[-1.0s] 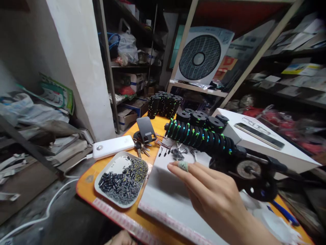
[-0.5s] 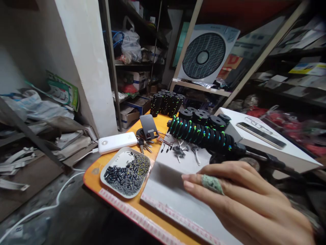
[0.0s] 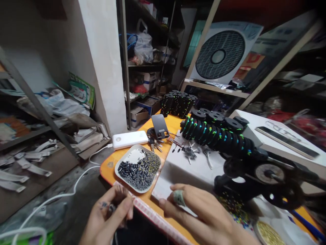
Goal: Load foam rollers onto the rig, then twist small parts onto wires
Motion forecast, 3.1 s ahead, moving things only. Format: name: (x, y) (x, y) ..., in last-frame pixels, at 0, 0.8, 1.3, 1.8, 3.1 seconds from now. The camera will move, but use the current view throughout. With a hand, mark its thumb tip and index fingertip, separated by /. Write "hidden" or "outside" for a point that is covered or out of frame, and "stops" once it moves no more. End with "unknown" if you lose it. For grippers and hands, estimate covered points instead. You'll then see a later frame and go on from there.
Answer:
right hand: (180, 212)/(164, 207) (181, 193)/(172, 197) (179, 199)/(171, 200) (182, 197)/(176, 201) (182, 185)/(176, 186)

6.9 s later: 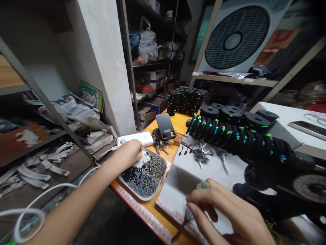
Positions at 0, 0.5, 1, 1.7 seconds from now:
bundle of thin black wires: (184, 223) (183, 229) (182, 235) hidden
handful of small grey metal parts: hidden (149, 197) (155, 207) (155, 210)
left hand: (146, 149)/(146, 147) (165, 196)/(164, 200) (176, 207)/(168, 211) (181, 213)/(171, 217)
right hand: (193, 203)/(188, 209) (190, 218)/(191, 233) (192, 221)/(198, 235) (189, 216)/(183, 219)

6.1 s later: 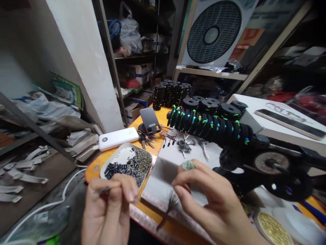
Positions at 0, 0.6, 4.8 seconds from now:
handful of small grey metal parts: (103, 190) (148, 202) hidden
left hand: (130, 186)/(129, 196) (164, 200)/(163, 209) unknown
right hand: (179, 187)/(177, 196) (181, 182)/(178, 190) (168, 208)/(161, 219)

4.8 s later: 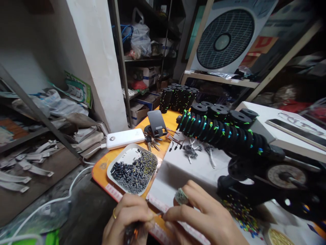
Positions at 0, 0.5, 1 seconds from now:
right hand: (176, 213)/(168, 223) (175, 213)/(169, 216) (181, 207)/(173, 216)

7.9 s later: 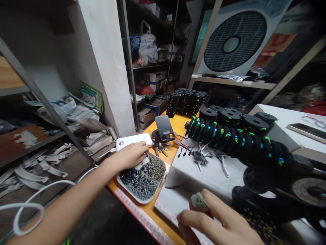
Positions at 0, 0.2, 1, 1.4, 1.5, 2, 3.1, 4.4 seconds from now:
handful of small grey metal parts: hidden hidden (152, 214) (154, 219) (156, 219) (153, 216) (145, 213) (152, 206)
small black tube piece: hidden hidden (170, 215) (174, 219) (175, 224) (176, 225) (177, 216) hidden
left hand: (151, 156)/(152, 151) (151, 157)/(152, 153) (173, 214)/(171, 212) (176, 222)/(175, 213) (179, 224)/(175, 215) (174, 222)/(171, 222) (162, 210)/(162, 222) (170, 206)/(162, 196)

